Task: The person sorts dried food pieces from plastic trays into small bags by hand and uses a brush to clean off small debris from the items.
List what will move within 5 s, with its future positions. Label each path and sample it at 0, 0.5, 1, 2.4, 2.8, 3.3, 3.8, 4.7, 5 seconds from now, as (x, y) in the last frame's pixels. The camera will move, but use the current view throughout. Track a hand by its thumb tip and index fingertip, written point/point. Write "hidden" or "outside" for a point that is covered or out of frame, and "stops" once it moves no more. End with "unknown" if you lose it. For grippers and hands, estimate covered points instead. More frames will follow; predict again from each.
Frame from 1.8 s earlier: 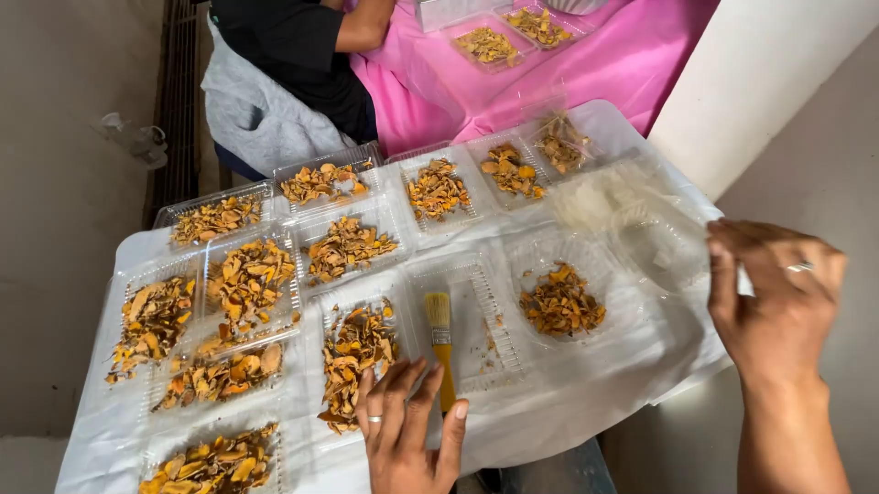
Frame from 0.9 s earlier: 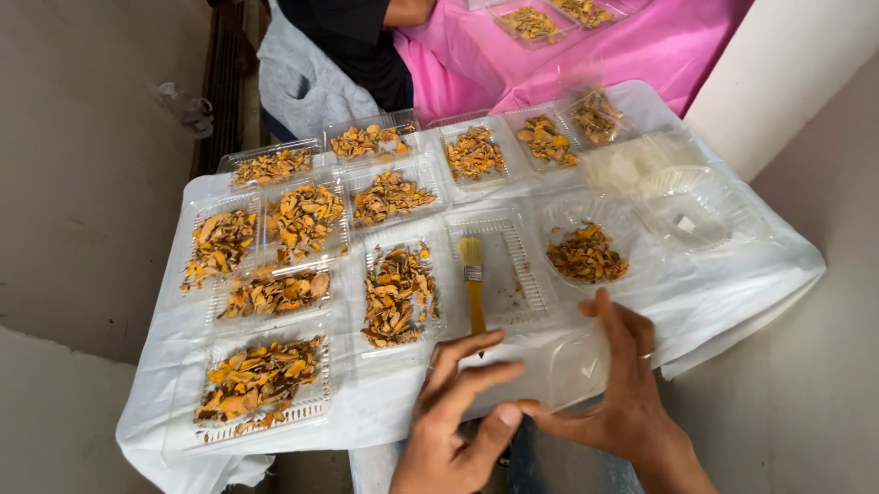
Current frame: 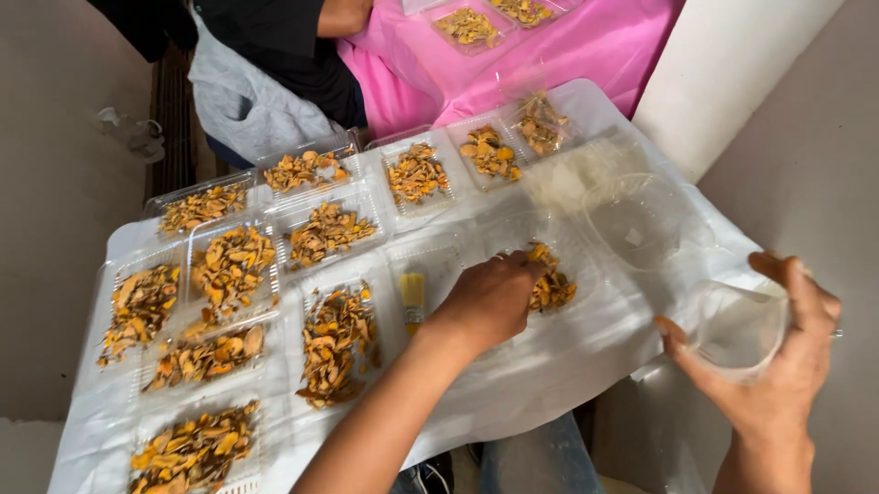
small clear plastic bag: (731, 329) (654, 220) (597, 213) (584, 201) (589, 197) (601, 202) (584, 219) (607, 210) (595, 225)
left hand: (503, 300)/(537, 282) (519, 301)/(557, 293) (499, 268)/(542, 258) (572, 185)/(568, 178) (564, 183)/(575, 157) (551, 158)/(568, 129) (567, 201)/(538, 223) (537, 291)/(548, 276) (511, 279)/(541, 266)
right hand: (666, 327)/(797, 262) (625, 258)/(680, 151) (588, 259)/(584, 178) (558, 247)/(577, 160) (551, 248)/(585, 159) (568, 240)/(599, 148) (554, 250)/(576, 166) (583, 236)/(609, 156) (583, 259)/(591, 177)

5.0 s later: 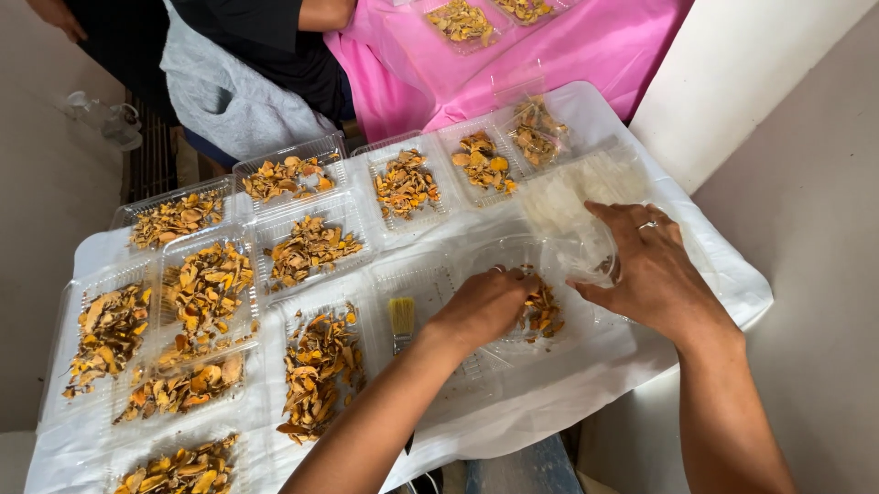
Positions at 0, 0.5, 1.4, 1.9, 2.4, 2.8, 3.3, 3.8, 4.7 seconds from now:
small clear plastic bag: (588, 255) (557, 271) (548, 266) (556, 254) (614, 247) (599, 241) (588, 245) (572, 273) (553, 268)
bunch of dried orange food slices: (537, 305) (519, 282) (534, 272) (543, 256) (615, 246) (601, 241) (587, 247) (583, 275) (559, 268)
left hand: (500, 303)/(531, 289) (513, 269)/(529, 251) (525, 258)/(526, 237) (532, 245)/(537, 220) (500, 275)/(521, 253) (547, 320)/(533, 272) (517, 320)/(543, 288) (519, 276)/(527, 270) (538, 263)/(536, 255)
right hand: (575, 291)/(585, 204) (545, 312)/(546, 227) (542, 305)/(542, 219) (545, 298)/(545, 205) (569, 276)/(610, 186) (568, 271)/(595, 183) (568, 279)/(575, 194) (561, 313)/(560, 225) (532, 310)/(538, 222)

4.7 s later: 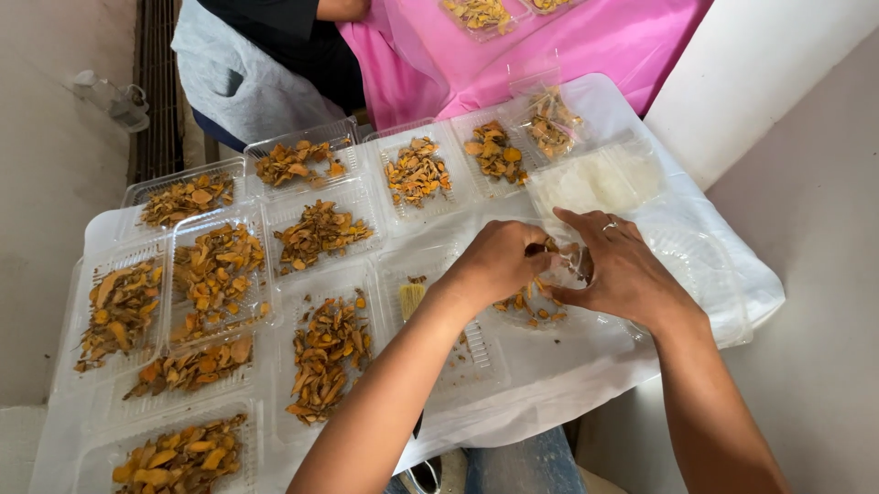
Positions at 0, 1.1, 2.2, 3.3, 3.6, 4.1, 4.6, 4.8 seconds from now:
small clear plastic bag: (569, 261) (569, 249) (688, 253) (716, 284) (713, 281) (707, 296) (665, 319) (650, 338)
bunch of dried orange food slices: (574, 261) (558, 248) (685, 257) (684, 301) (663, 305) (663, 315) (629, 331) (609, 343)
left hand: (554, 255)/(551, 247) (527, 198)/(521, 199) (522, 274)/(526, 256) (598, 308)/(601, 314) (572, 302)/(581, 339) (563, 310)/(575, 303) (567, 328)/(565, 304) (566, 329)/(549, 295)
right hand: (545, 303)/(555, 214) (551, 293)/(569, 200) (637, 280)/(714, 200) (826, 269)/(752, 197) (834, 307)/(709, 180) (790, 285)/(744, 201) (691, 349)/(699, 250) (648, 398)/(674, 268)

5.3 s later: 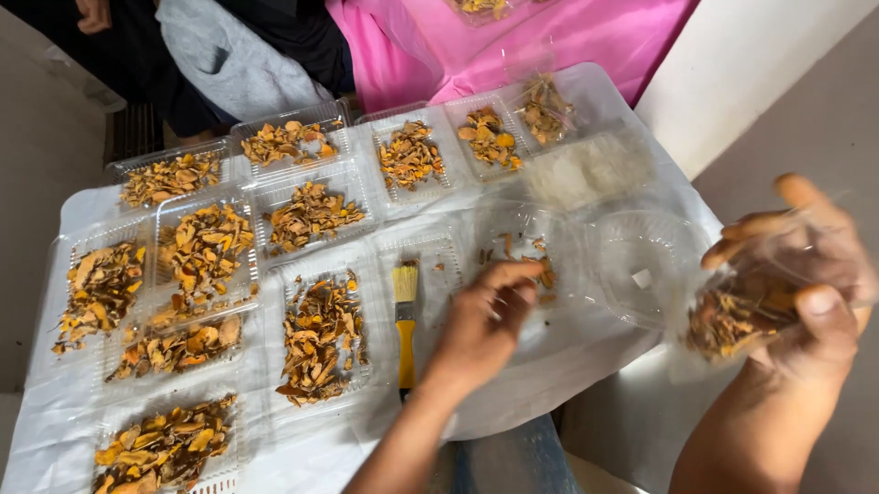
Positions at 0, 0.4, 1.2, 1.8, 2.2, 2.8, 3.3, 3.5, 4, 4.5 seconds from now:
small clear plastic bag: (749, 295) (661, 355) (664, 349) (661, 348) (676, 292) (570, 234) (569, 228) (572, 224) (613, 218) (611, 225)
bunch of dried orange food slices: (733, 313) (656, 382) (658, 377) (656, 375) (631, 335) (595, 278) (566, 232) (570, 229) (610, 219) (607, 229)
left hand: (528, 294)/(543, 273) (544, 285)/(548, 267) (531, 309)/(513, 271) (538, 299)/(538, 308) (523, 287)/(535, 296) (558, 214)/(566, 219) (536, 207)/(548, 217) (553, 192)/(572, 186) (497, 301)/(532, 268) (529, 297)/(561, 289)
right hand: (810, 295)/(787, 186) (654, 338)/(637, 289) (637, 328)/(639, 283) (633, 325)/(638, 277) (621, 322)/(667, 236) (532, 264)/(568, 182) (528, 252)/(573, 179) (533, 251)/(576, 178) (576, 235)/(629, 165) (574, 249)/(622, 184)

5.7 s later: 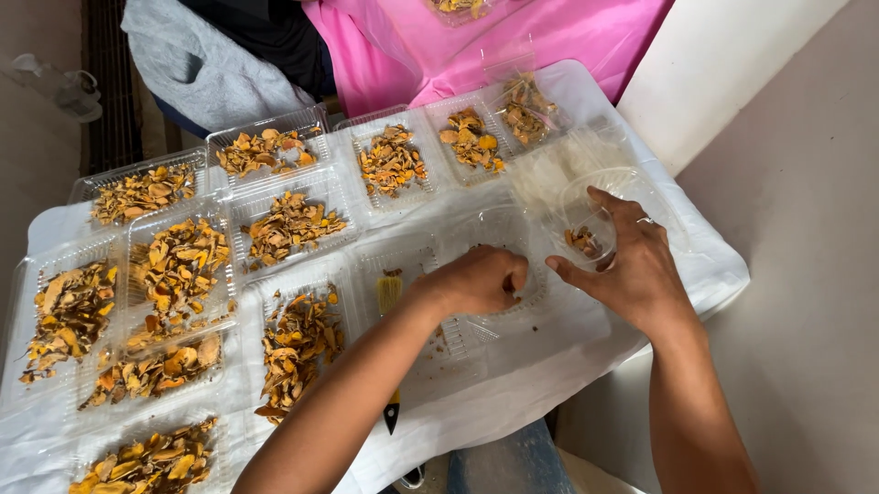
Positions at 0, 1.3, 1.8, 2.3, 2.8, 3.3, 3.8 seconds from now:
small clear plastic bag: (585, 237) (585, 241) (587, 241) (592, 243) (591, 250) (668, 295) (537, 493)
bunch of dried orange food slices: (582, 242) (581, 244) (584, 243) (589, 247) (589, 253) (675, 313) (540, 489)
left hand: (510, 300)/(516, 296) (474, 297)/(479, 301) (505, 285)/(505, 292) (509, 295)/(511, 305) (564, 245)/(570, 251) (615, 319)/(615, 275) outside/(512, 472)
right hand: (552, 266)/(591, 195) (551, 274)/(595, 197) (553, 274)/(596, 198) (560, 278)/(601, 199) (559, 286)/(601, 200) (607, 339)/(707, 235) outside/(587, 432)

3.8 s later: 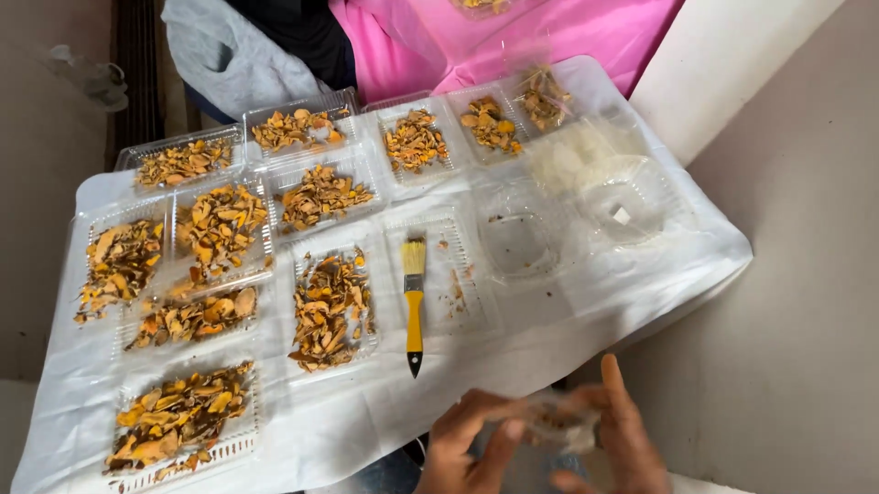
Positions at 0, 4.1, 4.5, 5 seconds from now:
small clear plastic bag: (552, 423) (580, 87) stops
bunch of dried orange food slices: (555, 419) (581, 89) stops
left hand: (519, 423)/(529, 403) (429, 413)/(419, 385) (433, 376)/(440, 333) (443, 389)/(425, 356)
right hand: (550, 466)/(598, 373) (589, 301)/(582, 310) (569, 335)/(561, 317) (654, 285)/(651, 282)

